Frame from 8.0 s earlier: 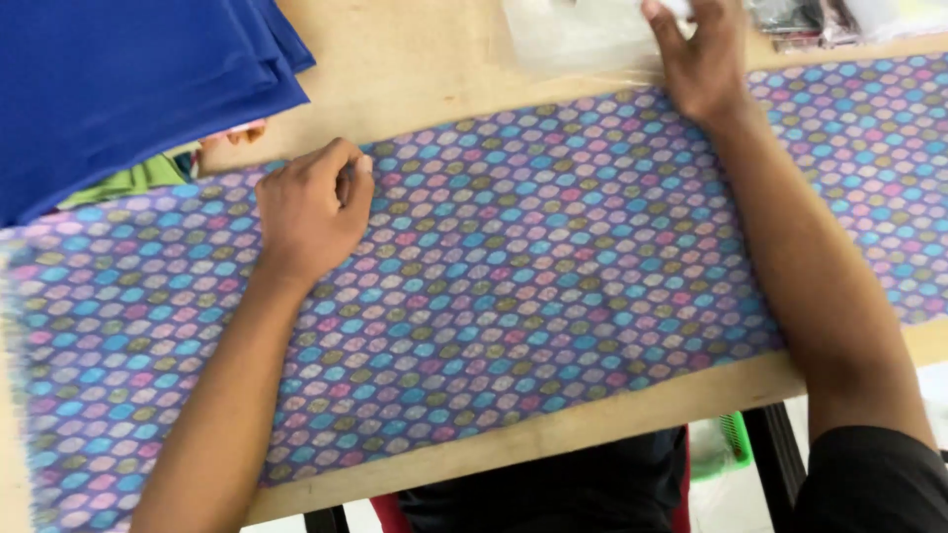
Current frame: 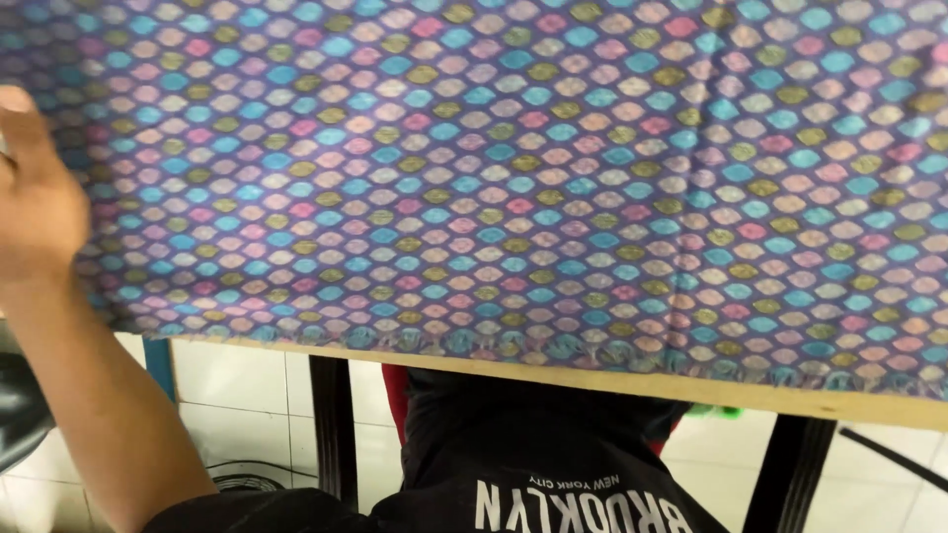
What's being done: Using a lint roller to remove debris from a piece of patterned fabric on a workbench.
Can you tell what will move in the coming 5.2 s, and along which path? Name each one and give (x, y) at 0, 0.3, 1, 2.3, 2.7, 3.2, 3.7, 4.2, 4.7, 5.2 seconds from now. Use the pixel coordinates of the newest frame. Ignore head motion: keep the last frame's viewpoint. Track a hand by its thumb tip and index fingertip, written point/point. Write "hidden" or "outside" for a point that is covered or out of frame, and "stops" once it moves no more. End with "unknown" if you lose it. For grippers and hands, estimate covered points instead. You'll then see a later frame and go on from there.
lint roller with white handle: hidden hidden hidden (788, 313) (763, 353) (787, 337) (742, 386) (796, 288) (778, 333) (760, 337)

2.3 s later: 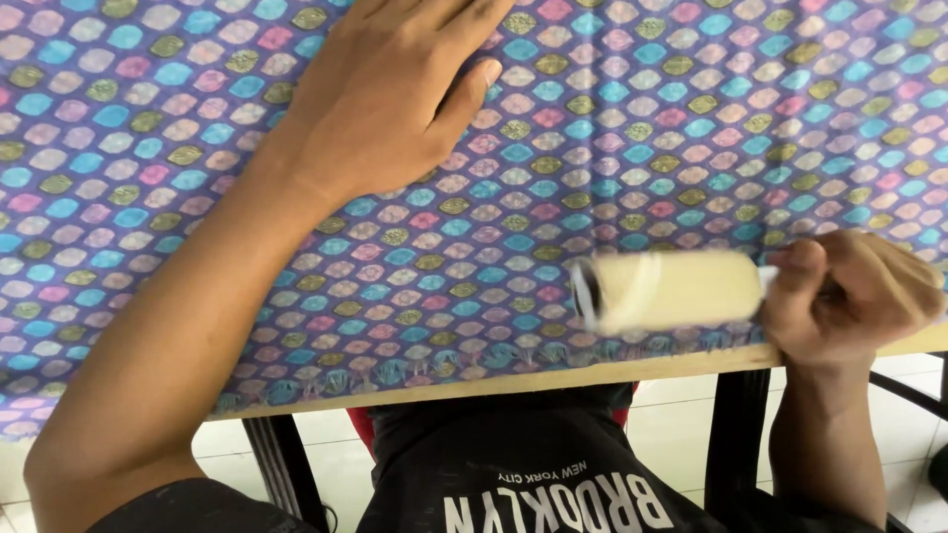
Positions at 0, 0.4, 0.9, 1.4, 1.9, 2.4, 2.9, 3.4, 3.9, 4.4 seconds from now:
lint roller with white handle: (718, 287) (703, 329) (722, 310) (688, 367) (722, 262) (712, 308) (697, 313) (743, 256) (723, 280) (695, 320)
right hand: (803, 257)/(781, 293) (771, 265)/(777, 314) (801, 263)/(781, 298) (756, 300)/(755, 328) (806, 233)/(791, 288) (824, 272)/(792, 306) (799, 268)/(784, 320) (849, 230)/(815, 297) (832, 243)/(794, 289) (789, 262)/(779, 321)

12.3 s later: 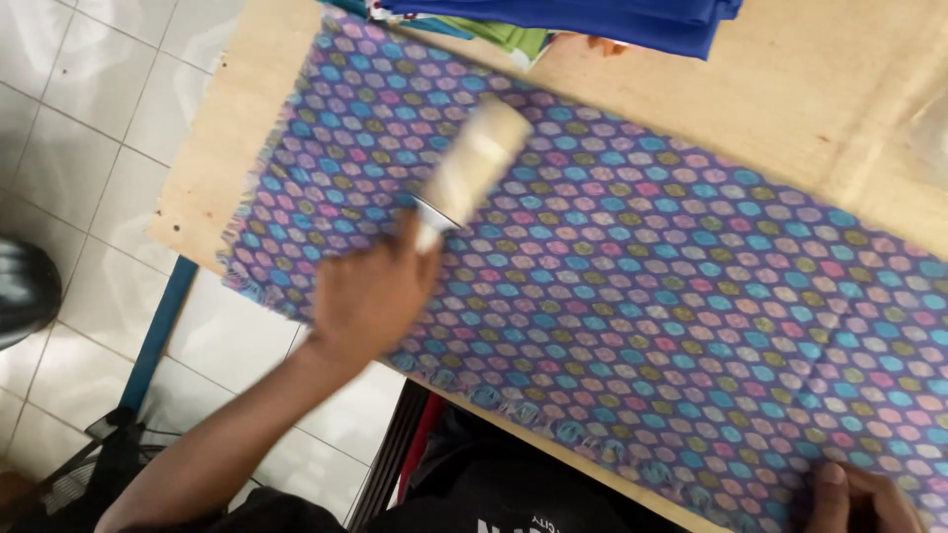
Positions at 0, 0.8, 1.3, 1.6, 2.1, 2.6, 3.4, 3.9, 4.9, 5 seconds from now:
lint roller with white handle: (455, 192) (576, 227) (509, 218) (536, 234) (415, 203) (499, 239) (832, 439) outside outside outside
left hand: (442, 242)/(408, 223) (557, 292)/(523, 257) (512, 287)/(470, 264) (528, 291)/(493, 271) (420, 264)/(379, 261) (489, 303)/(481, 299) (750, 469)/(741, 432) (824, 285)/(857, 210) (853, 262)/(865, 178) (846, 263)/(863, 176)
right hand: (835, 455)/(825, 477) (839, 458)/(833, 474) (846, 464)/(837, 474) (851, 474)/(840, 479) (865, 481)/(850, 492) outside (830, 518)/(858, 491) outside outside outside

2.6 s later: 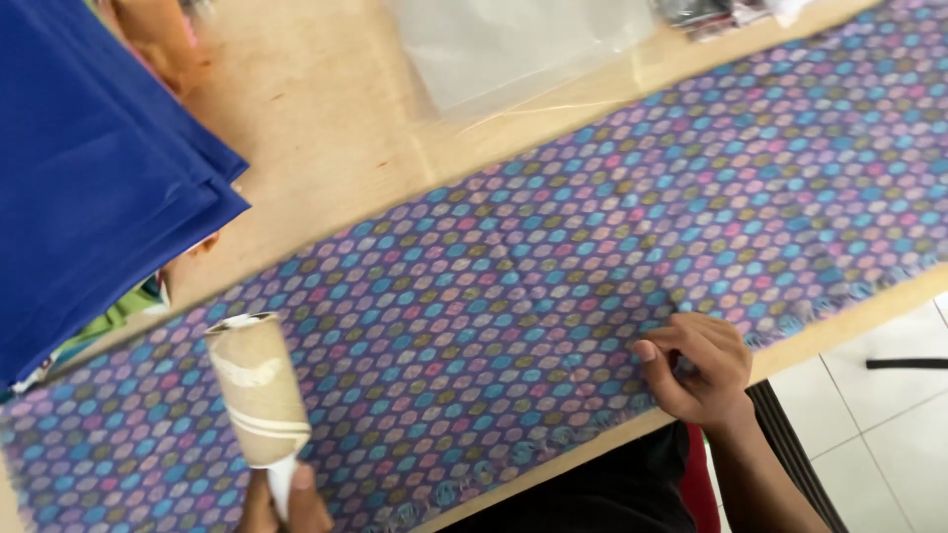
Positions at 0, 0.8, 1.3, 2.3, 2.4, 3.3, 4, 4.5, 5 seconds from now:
lint roller with white handle: (268, 422) (544, 333) (590, 248) (897, 81) (867, 92) outside outside outside outside
left hand: (301, 472)/(306, 469) (470, 435)/(485, 394) (428, 264)/(394, 211) (438, 230)/(394, 181) (439, 231)/(395, 180) (427, 231)/(394, 190) stops
right hand: (641, 346)/(645, 355) (595, 380)/(593, 344) (647, 298)/(646, 257) (916, 138)/(934, 114) (903, 140)/(913, 122) outside outside outside outside

